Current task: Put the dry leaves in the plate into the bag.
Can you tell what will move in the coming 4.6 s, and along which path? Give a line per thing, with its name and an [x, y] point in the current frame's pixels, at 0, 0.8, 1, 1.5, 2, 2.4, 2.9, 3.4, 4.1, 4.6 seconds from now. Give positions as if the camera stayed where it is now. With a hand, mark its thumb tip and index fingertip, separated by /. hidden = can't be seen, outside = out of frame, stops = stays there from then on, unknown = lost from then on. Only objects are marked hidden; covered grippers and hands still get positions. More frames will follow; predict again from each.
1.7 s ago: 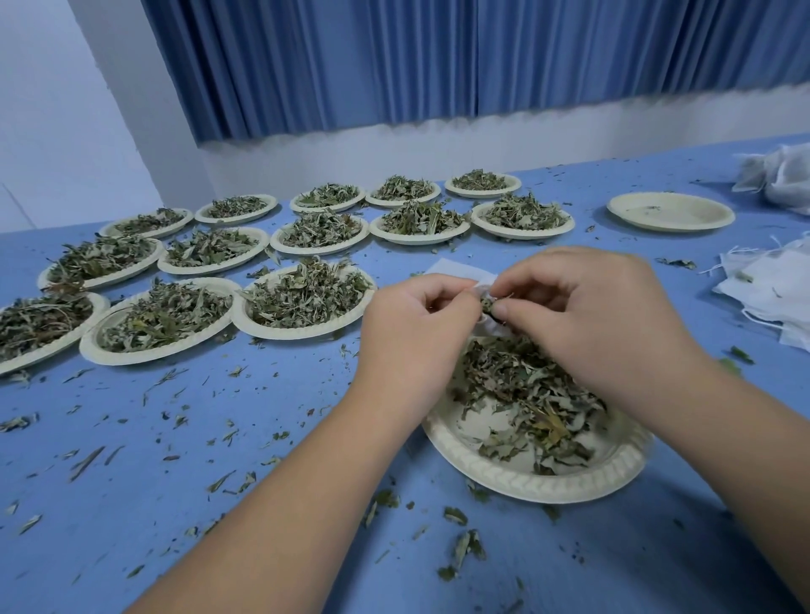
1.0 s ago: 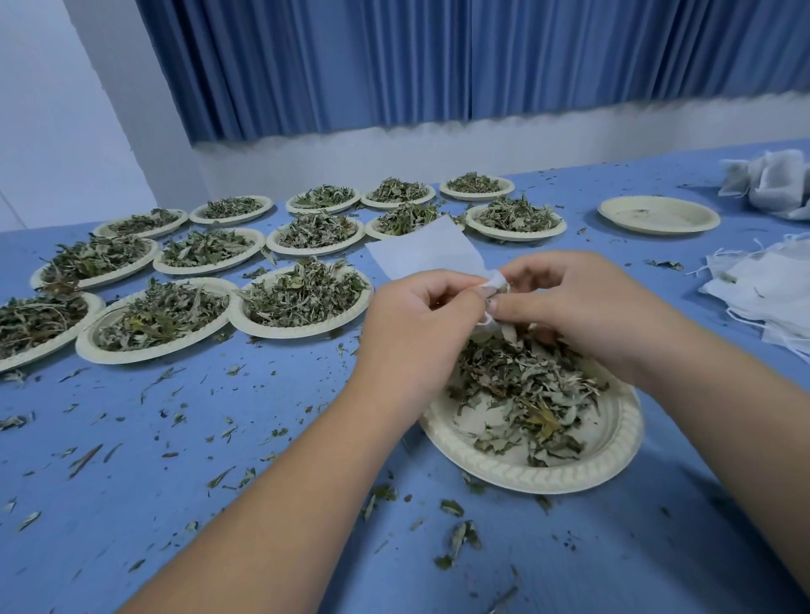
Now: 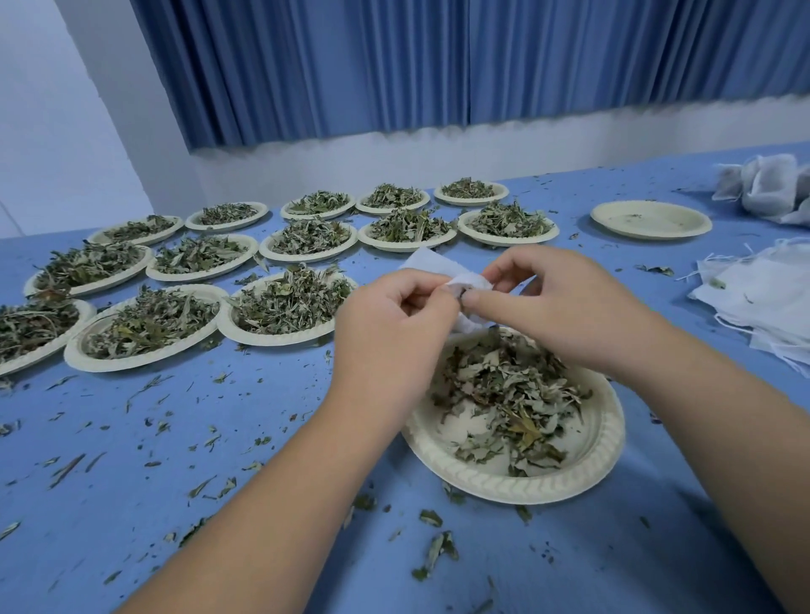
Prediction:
small white drawstring bag: [449, 279] [449, 315] [459, 319] [452, 309] [445, 296] [459, 301] [405, 295] [464, 309] [467, 303] [458, 318]
bunch of dry leaves: [509, 399] [497, 400] [497, 401] [487, 393] [497, 362] [498, 365] [507, 374] [497, 375] [497, 368] [493, 374]
left hand: [454, 286]/[469, 289] [423, 291]/[428, 306] [439, 304]/[436, 315] [439, 299]/[437, 306] [422, 301]/[423, 292] [446, 309]/[450, 311] [463, 324]/[472, 326] [454, 317]/[465, 317] [454, 314]/[469, 314] [444, 301]/[457, 307]
right hand: [458, 297]/[480, 291] [503, 455]/[456, 387] [492, 463]/[451, 390] [489, 422]/[463, 415] [488, 349]/[489, 341] [493, 340]/[500, 343] [475, 335]/[474, 332] [469, 322]/[453, 334] [465, 317]/[466, 306] [464, 326]/[445, 322]

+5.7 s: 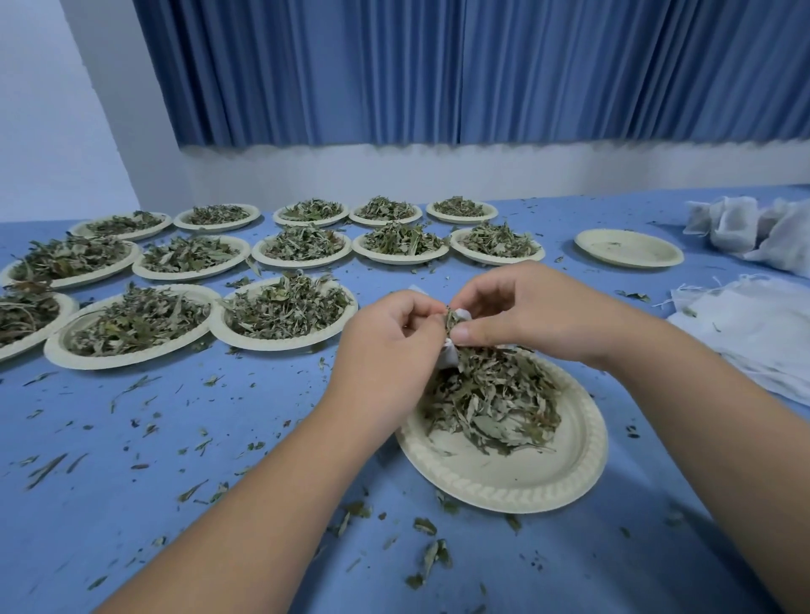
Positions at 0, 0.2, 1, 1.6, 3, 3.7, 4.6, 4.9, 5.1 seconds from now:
small white drawstring bag: [449, 339] [442, 314] [441, 320] [454, 342] [455, 351] [477, 333] [464, 351] [473, 346] [484, 322]
bunch of dry leaves: [494, 399] [494, 399] [481, 386] [485, 392] [488, 402] [491, 410] stops
left hand: [441, 315]/[457, 323] [438, 317]/[451, 325] [420, 316]/[436, 322] [436, 319]/[450, 320] [442, 321]/[456, 322] [460, 328]/[482, 333] [446, 321]/[460, 318] [455, 321]/[471, 322] [465, 319]/[482, 322]
right hand: [445, 339]/[446, 329] [441, 343]/[449, 331] [454, 422]/[459, 316] [461, 339]/[455, 328] [454, 340]/[458, 324] [459, 339]/[455, 335] [454, 337]/[449, 329] [455, 334]/[477, 315] [453, 324]/[459, 319]

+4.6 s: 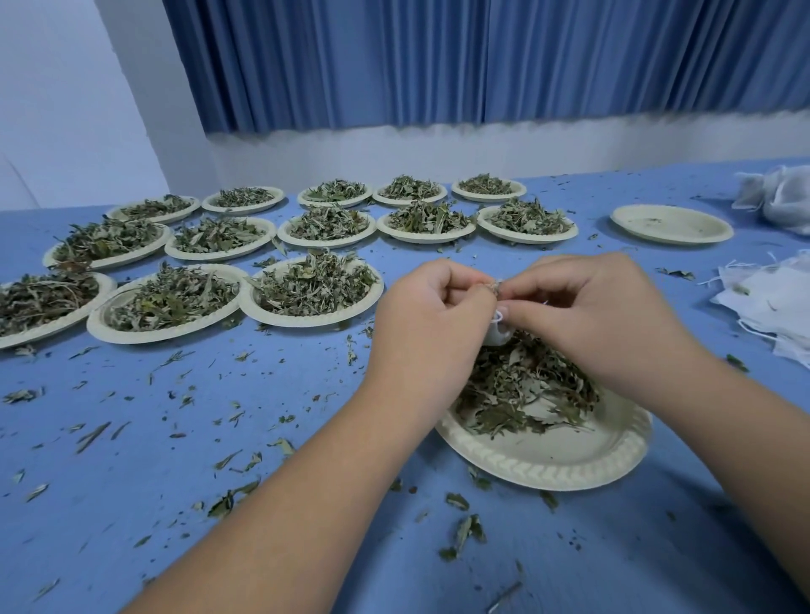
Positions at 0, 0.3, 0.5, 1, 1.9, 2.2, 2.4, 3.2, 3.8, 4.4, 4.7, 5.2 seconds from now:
small white drawstring bag: [497, 325] [507, 320] [519, 296] [465, 288] [464, 290] [463, 300] [470, 306] [394, 313] [375, 330] [497, 315] [504, 310] [499, 317]
bunch of dry leaves: [525, 386] [525, 386] [525, 386] [525, 386] [506, 385] [529, 366] [541, 352] [553, 365] [545, 363] [535, 365] [539, 368] [542, 384]
left hand: [479, 295]/[494, 291] [488, 294]/[506, 294] [499, 293]/[518, 295] [433, 260]/[452, 263] [433, 262]/[444, 262] [434, 271]/[446, 275] [443, 278]/[455, 282] [497, 310]/[517, 314] [496, 304]/[509, 309] [484, 288]/[499, 294] [493, 292]/[506, 296] [489, 288]/[504, 289]
right hand: [487, 311]/[483, 301] [487, 309]/[511, 288] [484, 299]/[491, 294] [500, 291]/[505, 290] [473, 398]/[459, 364] [495, 372]/[481, 360] [522, 339]/[518, 341] [506, 315]/[549, 347] [492, 314]/[510, 308] [495, 302]/[497, 296] [499, 306]/[516, 288] [497, 315]/[507, 291]

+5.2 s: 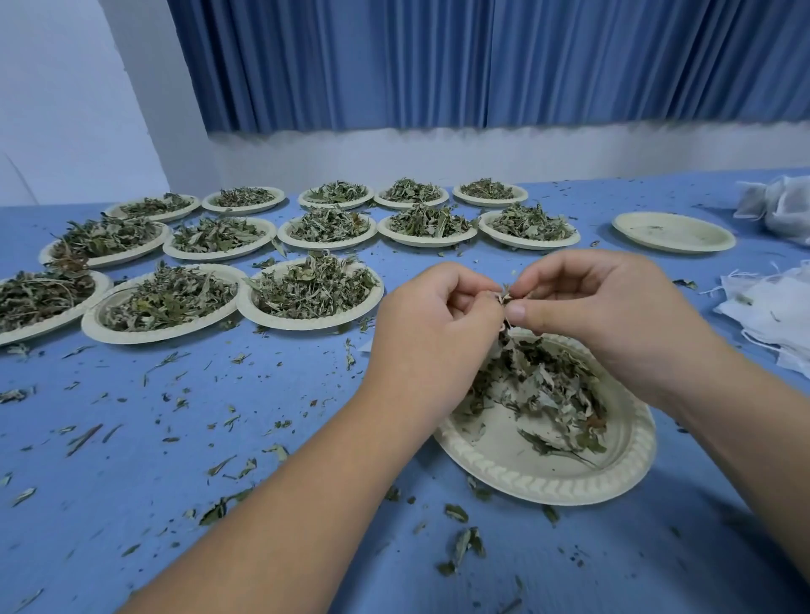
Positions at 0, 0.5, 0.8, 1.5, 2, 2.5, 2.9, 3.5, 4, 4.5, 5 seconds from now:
small white drawstring bag: [501, 324] [499, 331] [510, 345] [481, 316] [481, 328] [491, 323] [473, 309] [482, 304] [462, 294] [479, 305] [484, 312]
left hand: [491, 294]/[506, 296] [486, 289]/[506, 293] [505, 303]/[526, 311] [466, 280]/[480, 285] [471, 293]/[489, 291] [483, 291]/[501, 298] [467, 286]/[484, 295] [478, 300]/[447, 325] [427, 274]/[440, 314] [455, 282]/[447, 317] [474, 288]/[455, 318]
right hand: [500, 323]/[510, 298] [501, 322]/[476, 268] [492, 348]/[487, 316] [486, 331]/[488, 275] [487, 321]/[483, 297] [477, 323]/[469, 307] [465, 308]/[469, 306] [469, 296]/[481, 306] [461, 322]/[479, 292] [468, 299]/[480, 305] [468, 309]/[462, 304]

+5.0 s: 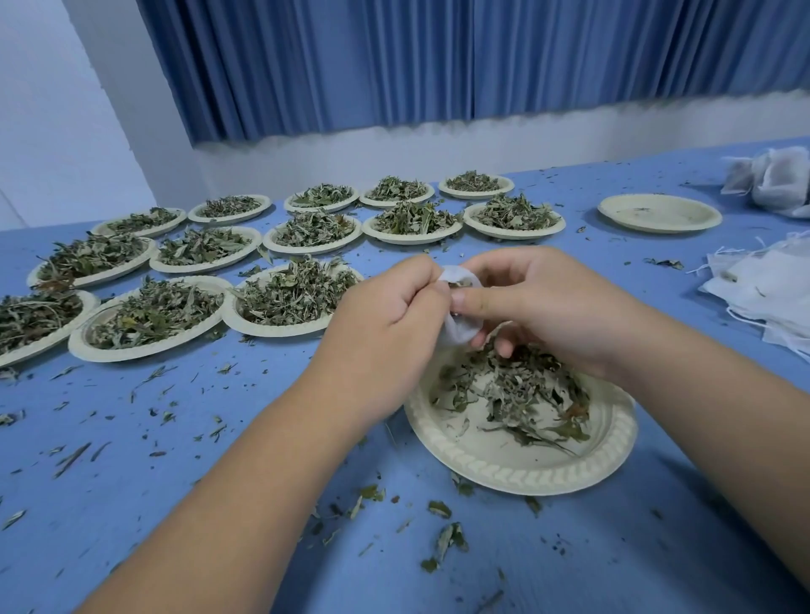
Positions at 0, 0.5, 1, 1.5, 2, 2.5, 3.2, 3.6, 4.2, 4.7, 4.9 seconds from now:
small white drawstring bag: [458, 308] [464, 313] [478, 302] [479, 312] [456, 301] [433, 292] [440, 305] [440, 300] [453, 294] [460, 300] [470, 297]
bunch of dry leaves: [519, 392] [519, 392] [519, 392] [519, 392] [519, 392] [514, 386] [518, 388] [533, 359] [514, 354] stops
left hand: [444, 284]/[429, 315] [444, 280]/[424, 320] [467, 291]/[443, 328] [476, 299]/[457, 327] [445, 293]/[433, 316] [421, 286]/[411, 305] [438, 292]/[421, 323] [428, 291]/[424, 314] [453, 290]/[449, 319] [456, 285]/[448, 316] [470, 293]/[459, 321]
right hand: [442, 306]/[438, 301] [448, 306]/[441, 299] [455, 303]/[457, 302] [475, 311]/[464, 306] [495, 339]/[474, 297] [487, 431]/[464, 361] [493, 388]/[486, 388] [498, 329]/[482, 314] [480, 315]/[462, 307] [486, 318]/[468, 316] [487, 309]/[469, 307]

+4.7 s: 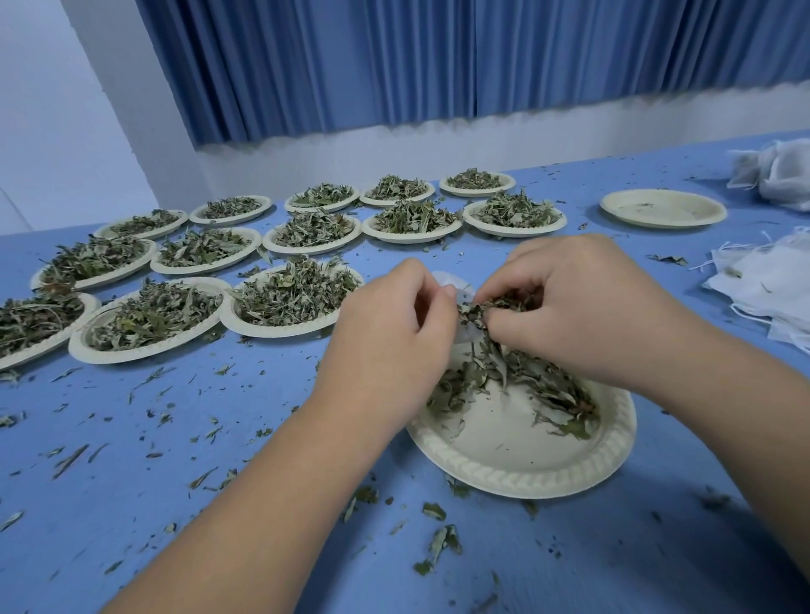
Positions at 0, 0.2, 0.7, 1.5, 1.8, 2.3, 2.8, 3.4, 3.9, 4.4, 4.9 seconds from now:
small white drawstring bag: [454, 299] [464, 296] [463, 293] [467, 323] [472, 320] [461, 317] [465, 314] [484, 326] [451, 293] [437, 284] [457, 300]
bunch of dry leaves: [510, 354] [512, 357] [512, 362] [513, 384] [513, 384] [513, 384] [513, 384] [513, 384] [513, 384] [511, 383] [497, 388]
left hand: [450, 283]/[442, 316] [464, 292]/[453, 320] [462, 289]/[459, 320] [464, 282]/[465, 317] [471, 285]/[472, 318] [453, 270]/[460, 303] [456, 275]/[464, 309] [488, 287]/[484, 322] [436, 264]/[433, 304] [420, 259]/[413, 286] [450, 288]/[449, 310]
right hand: [481, 317]/[462, 315] [482, 307]/[464, 306] [467, 305]/[456, 308] [458, 298]/[460, 283] [467, 293]/[480, 289] [455, 311]/[453, 284] [465, 292]/[461, 277] [478, 305]/[485, 290] [562, 433]/[484, 329] [532, 421]/[478, 363] [508, 414]/[467, 372]

